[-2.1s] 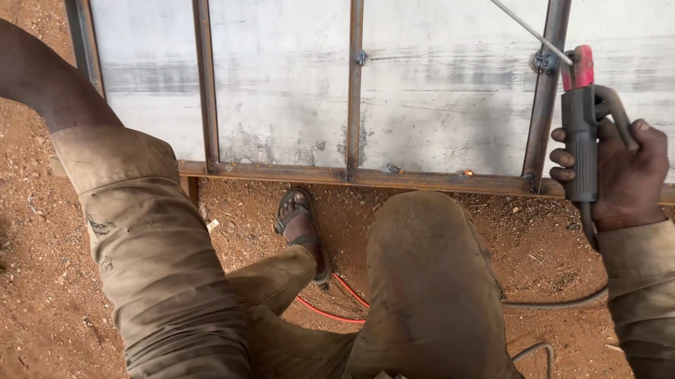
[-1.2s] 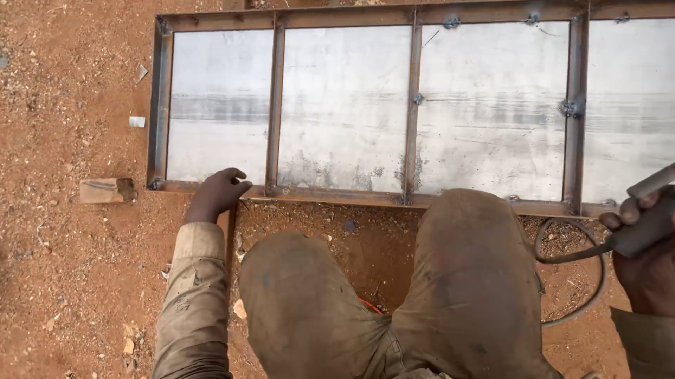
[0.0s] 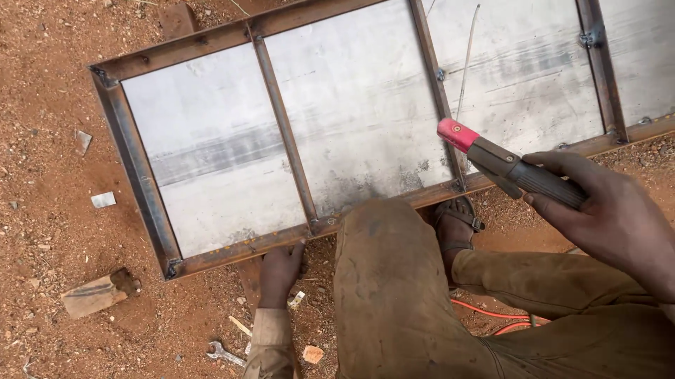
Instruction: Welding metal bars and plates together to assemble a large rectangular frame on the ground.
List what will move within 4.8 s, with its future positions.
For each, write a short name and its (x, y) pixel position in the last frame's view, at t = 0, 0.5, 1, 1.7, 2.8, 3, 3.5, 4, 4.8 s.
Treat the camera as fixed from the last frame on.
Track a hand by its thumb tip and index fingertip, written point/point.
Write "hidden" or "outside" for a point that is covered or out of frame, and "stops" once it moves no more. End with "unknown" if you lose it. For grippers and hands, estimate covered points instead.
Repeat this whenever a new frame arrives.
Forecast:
red-tipped welding electrode holder with rod: (504, 165) (411, 153) (403, 153) (406, 151) (405, 150) (415, 155) (471, 263) (463, 262) (460, 260)
left hand: (304, 240)/(306, 262) (302, 173)/(295, 161) (306, 171)/(300, 170) stops
right hand: (537, 199)/(542, 161) (420, 170)/(427, 148) (412, 174)/(419, 152) (414, 172)/(424, 150) (414, 171)/(424, 151) (428, 182)/(438, 158) (490, 297)/(499, 265) (478, 290)/(483, 261) (473, 291)/(479, 263)

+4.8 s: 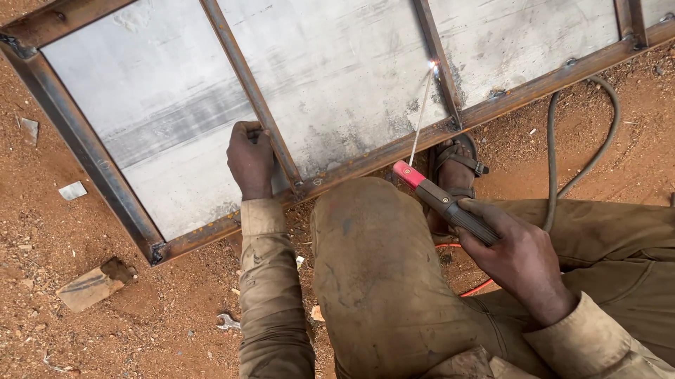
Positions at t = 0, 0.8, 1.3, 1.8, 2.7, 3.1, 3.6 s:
red-tipped welding electrode holder with rod: (441, 201) (449, 197) (445, 195) outside (630, 97) stops
left hand: (266, 131)/(260, 130) (266, 128)/(259, 126) (264, 130)/(256, 128) (258, 135)/(250, 127) (215, 224)/(245, 224) (225, 237)/(242, 237) (220, 244)/(221, 243)
right hand: (462, 231)/(465, 199) (464, 231)/(469, 199) (460, 228)/(464, 193) (436, 162)/(448, 152) (522, 81)/(561, 55) (528, 68)/(544, 49) (489, 78)/(503, 69)

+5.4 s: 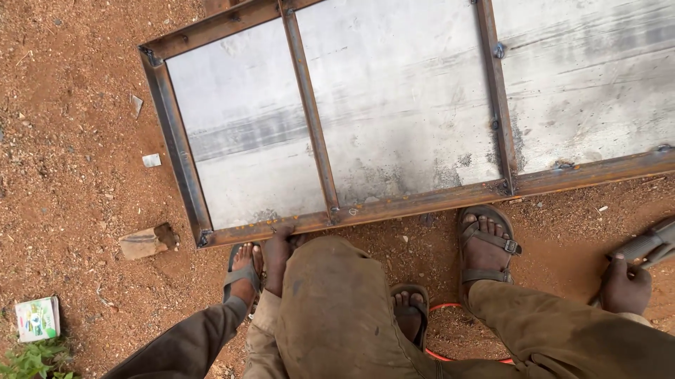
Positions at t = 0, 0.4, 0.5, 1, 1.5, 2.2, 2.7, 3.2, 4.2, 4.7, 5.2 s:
red-tipped welding electrode holder with rod: (646, 246) outside (666, 241) (427, 90) (414, 82) (414, 76) (414, 76) (417, 72) (429, 73) (515, 64) (505, 64)
left hand: (288, 228)/(291, 229) (273, 254)/(263, 242) (276, 253)/(265, 246) (293, 228)/(303, 228) stops
right hand: (619, 259)/(625, 268) (661, 240)/(655, 242) (666, 237)/(660, 236) (466, 103)/(464, 75) (445, 93)/(447, 69) (445, 86)/(444, 68) (448, 86)/(447, 66) (450, 83)/(449, 64) (463, 83)/(461, 61) (546, 75)/(551, 51) (534, 77)/(537, 54)

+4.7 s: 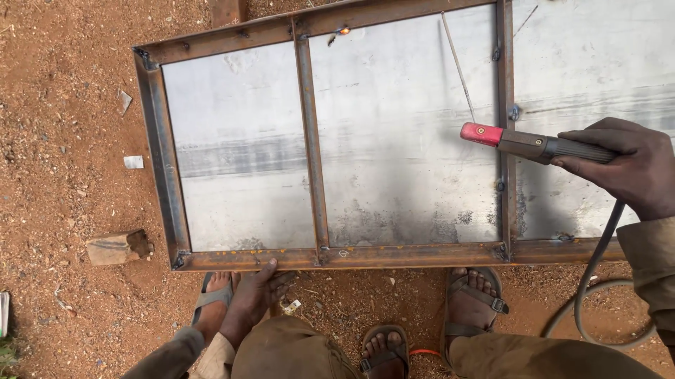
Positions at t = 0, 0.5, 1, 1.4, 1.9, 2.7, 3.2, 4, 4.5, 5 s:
red-tipped welding electrode holder with rod: (529, 145) (520, 145) (520, 147) (522, 150) (525, 144) (524, 144) (525, 143) (526, 139) (441, 198) (441, 217)
right hand: (559, 162)/(568, 138) (547, 162)/(554, 137) (548, 162)/(555, 141) (552, 163)/(558, 143) (555, 158)/(563, 145) (554, 159)/(562, 146) (555, 158)/(563, 144) (554, 157)/(561, 145) (451, 232)/(437, 221) (433, 262)/(438, 232)

